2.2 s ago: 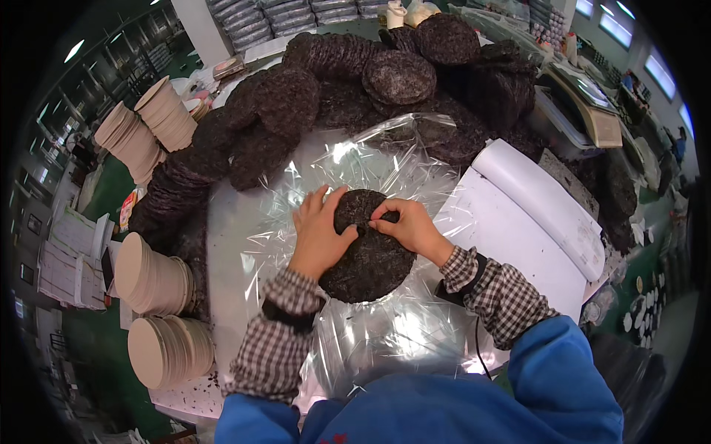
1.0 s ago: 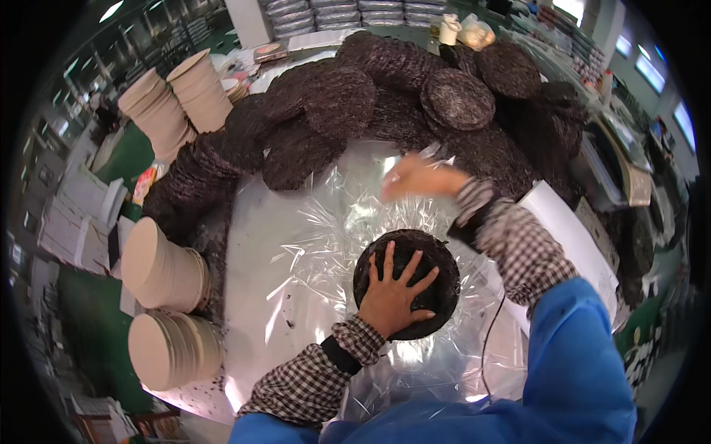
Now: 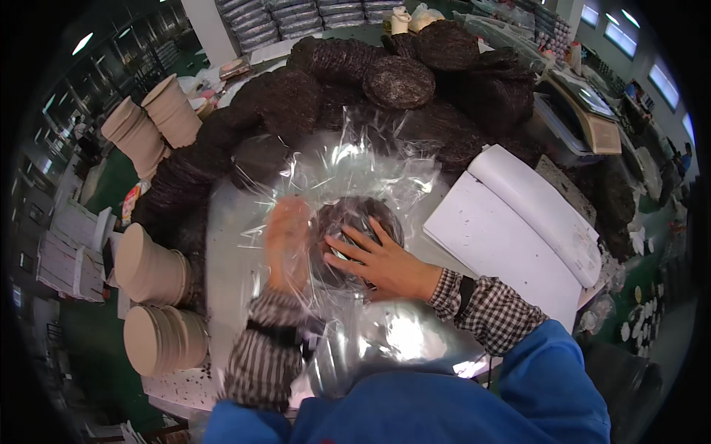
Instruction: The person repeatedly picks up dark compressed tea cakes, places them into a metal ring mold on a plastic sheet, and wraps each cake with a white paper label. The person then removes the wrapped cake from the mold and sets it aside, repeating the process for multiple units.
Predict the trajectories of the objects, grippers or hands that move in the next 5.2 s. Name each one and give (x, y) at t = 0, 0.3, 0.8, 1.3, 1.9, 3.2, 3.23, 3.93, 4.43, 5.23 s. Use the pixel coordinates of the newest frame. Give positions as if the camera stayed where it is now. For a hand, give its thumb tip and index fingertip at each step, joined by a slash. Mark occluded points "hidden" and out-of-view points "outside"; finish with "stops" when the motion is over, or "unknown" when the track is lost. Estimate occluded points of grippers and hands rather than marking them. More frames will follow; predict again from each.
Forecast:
metal ring mold: (355, 246) (355, 246) (355, 246) (355, 246) (355, 246) (355, 246) (355, 246) (355, 246) (386, 257) (380, 228)
dark round tea cake: (355, 244) (358, 248) (367, 252) (367, 252) (370, 254) (365, 251) (365, 253) (368, 254) (451, 254) hidden
clear plastic sheet: (344, 228) (337, 229) (351, 191) (386, 226) (380, 250) (361, 262) (362, 263) (370, 254) (450, 252) hidden
round white paper label: hidden hidden hidden hidden hidden (368, 228) (373, 241) (371, 254) (453, 254) hidden
left hand: (305, 222)/(302, 201) (325, 346)/(320, 330) (387, 272)/(386, 250) (386, 281)/(374, 251) (396, 273)/(383, 227) (383, 249)/(368, 224) (382, 255)/(372, 224) (377, 255)/(362, 225) (336, 253)/(345, 245) (419, 310)/(418, 309)
right hand: (352, 301)/(334, 256) (349, 293)/(383, 292) (370, 266)/(375, 208) (396, 243)/(390, 222) (378, 231)/(380, 205) (362, 271)/(358, 232) (360, 263)/(356, 228) (392, 222)/(396, 216) (521, 245)/(509, 205) (406, 265)/(415, 253)

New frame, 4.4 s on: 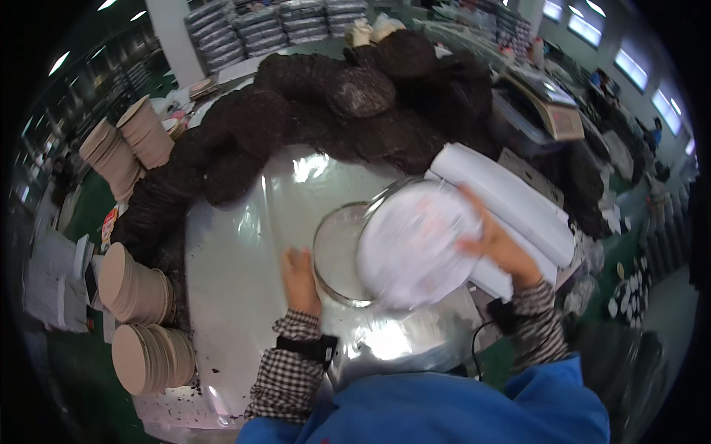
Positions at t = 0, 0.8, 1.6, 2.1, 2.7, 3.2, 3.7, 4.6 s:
metal ring mold: (358, 255) (350, 229) (332, 247) (332, 247) (332, 247) (332, 247) (332, 247) (340, 242)
clear plastic sheet: hidden (402, 317) (331, 256) (334, 245) stops
dark round tea cake: hidden hidden (392, 131) (391, 102) (414, 175) (334, 249) (333, 256) (340, 248)
dark round tea cake: hidden hidden hidden hidden hidden (408, 137) (408, 137) (413, 114)
left hand: (309, 255)/(317, 249) (396, 304)/(395, 304) (338, 304)/(303, 266) (145, 352)/(121, 343) (136, 371)/(125, 360) (322, 272)/(301, 226) (333, 271)/(325, 242) (344, 302)/(346, 285)
right hand: (484, 228)/(470, 194) (378, 262)/(385, 250) (418, 185)/(418, 155) (414, 107)/(412, 104) (451, 160)/(444, 158) (354, 250)/(347, 225) (352, 261)/(339, 232) (429, 119)/(428, 115)

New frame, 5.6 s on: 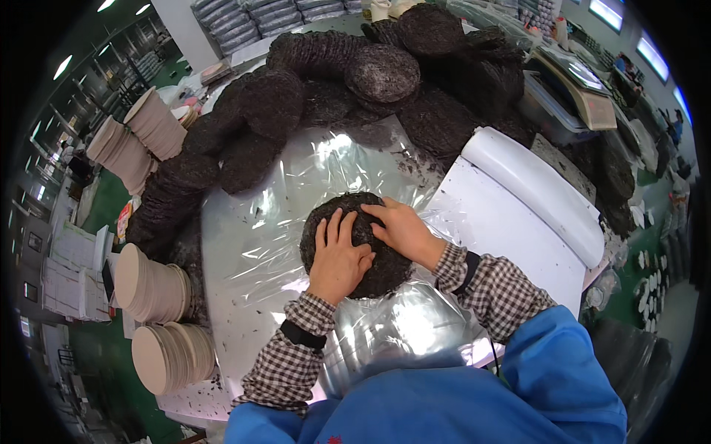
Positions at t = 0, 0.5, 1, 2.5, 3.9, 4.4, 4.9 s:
clear plastic sheet: (355, 244) (355, 244) (359, 247) (383, 234) (404, 250) (383, 251) (380, 246)
dark round tea cake: (358, 244) (360, 245) (363, 243) (368, 267) (378, 260) (380, 255) (384, 249)
round white paper label: hidden hidden hidden hidden (499, 156) (392, 241) (391, 241)
left hand: (372, 258)/(366, 253) (377, 274)/(370, 237) (393, 267)/(388, 231) (382, 298)/(367, 237) (392, 268)/(388, 244) (389, 264)/(374, 229) (388, 252)/(354, 209)
right hand: (375, 231)/(366, 209) (390, 263)/(402, 242) (436, 287)/(417, 272) (387, 251)/(382, 223) (493, 159)/(498, 159) (382, 269)/(373, 222) (369, 246)/(362, 210)

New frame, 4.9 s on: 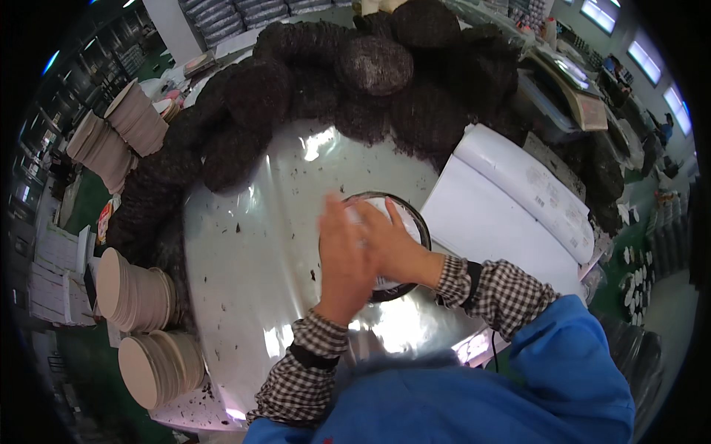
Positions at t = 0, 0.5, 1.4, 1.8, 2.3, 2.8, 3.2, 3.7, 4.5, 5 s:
metal ring mold: (375, 248) (392, 261) (391, 197) (439, 223) (437, 226) (435, 233) (450, 304) (340, 242) stops
clear plastic sheet: (375, 248) (396, 253) hidden hidden hidden hidden hidden hidden hidden hidden
dark round tea cake: (375, 248) (396, 253) hidden hidden hidden hidden hidden hidden hidden hidden
round white paper label: (383, 239) (395, 251) hidden hidden hidden hidden hidden hidden hidden hidden
clear plastic sheet: hidden hidden (377, 303) (391, 312) (390, 314) (383, 323) (320, 275) (348, 253) stops
beige cardboard disc: hidden hidden hidden (139, 377) (139, 377) (139, 377) (139, 377) (139, 377) (138, 375) (346, 234)
dark round tea cake: hidden hidden hidden hidden hidden hidden hidden hidden (437, 101) (360, 105)
left hand: (381, 251)/(343, 206) (338, 267)/(348, 257) (424, 328)/(421, 316) (404, 311)/(406, 311) (432, 331)/(426, 335) (441, 344)/(440, 343) (227, 222)/(233, 205) (399, 339)/(410, 303) (156, 381)/(140, 375) (344, 274)/(344, 266)
right hand: (359, 244)/(351, 207) (402, 200)/(392, 193) (403, 236)/(415, 222) (473, 263)/(483, 247) (469, 276)/(480, 259) (467, 282)/(480, 265) (481, 347)/(492, 332) (446, 236)/(438, 218) (448, 135)/(440, 121) (444, 136)/(424, 102)

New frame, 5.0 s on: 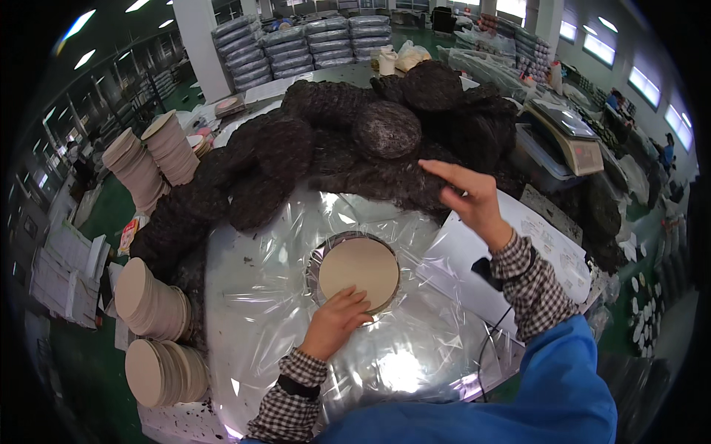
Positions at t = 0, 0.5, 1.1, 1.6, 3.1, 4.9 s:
metal ring mold: (352, 277) (352, 277) (357, 277) (368, 289) stops
clear plastic sheet: (355, 294) (355, 294) (355, 294) (355, 294) (355, 294) (376, 292)
dark round tea cake: (372, 178) (354, 279) (355, 292) (355, 292) (355, 292) hidden
dark round tea cake: hidden (427, 181) (440, 183) (361, 227) (433, 139) hidden
left hand: (354, 310)/(355, 303) (344, 322)/(335, 264) (379, 317)/(370, 319) (319, 228)/(321, 218) (481, 348)/(492, 326) unknown
right hand: (443, 196)/(427, 168) (384, 305)/(360, 262) (438, 212)/(441, 190) (404, 273)/(385, 256) (484, 134)/(478, 126) (468, 290)/(460, 272)

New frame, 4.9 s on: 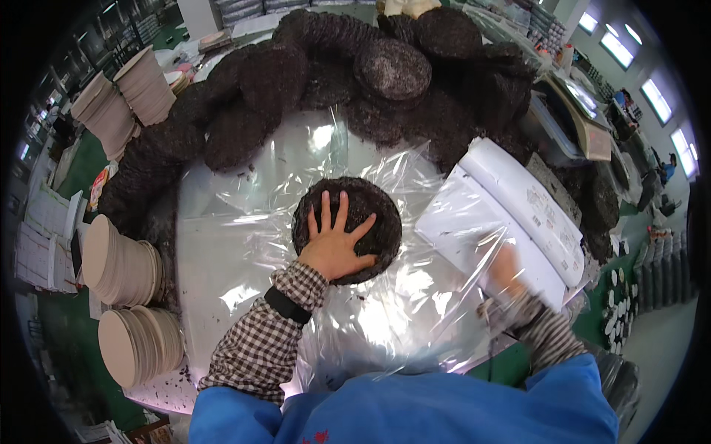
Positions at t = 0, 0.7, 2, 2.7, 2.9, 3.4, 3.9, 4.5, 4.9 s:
metal ring mold: (356, 245) (356, 245) (356, 245) (356, 245) (356, 245) (356, 245) (356, 245) (368, 246) (384, 254)
clear plastic sheet: (367, 250) (324, 255) (367, 249) (399, 248) (425, 243) (424, 243) (391, 247) (375, 247) (400, 258)
dark round tea cake: hidden (349, 237) (354, 249) (353, 248) (367, 245) (368, 242) (363, 242) (368, 246) (387, 248)
round white paper label: hidden hidden hidden (549, 204) (549, 204) (541, 209) (462, 141) (371, 240) (394, 250)
right hand: (465, 252)/(457, 232) (362, 314)/(343, 279) (363, 265)/(355, 251) (500, 199)/(519, 178) (536, 236)/(564, 208) (521, 229)/(526, 208) (457, 228)/(459, 188) (340, 259)/(329, 222) (394, 198)/(392, 183)

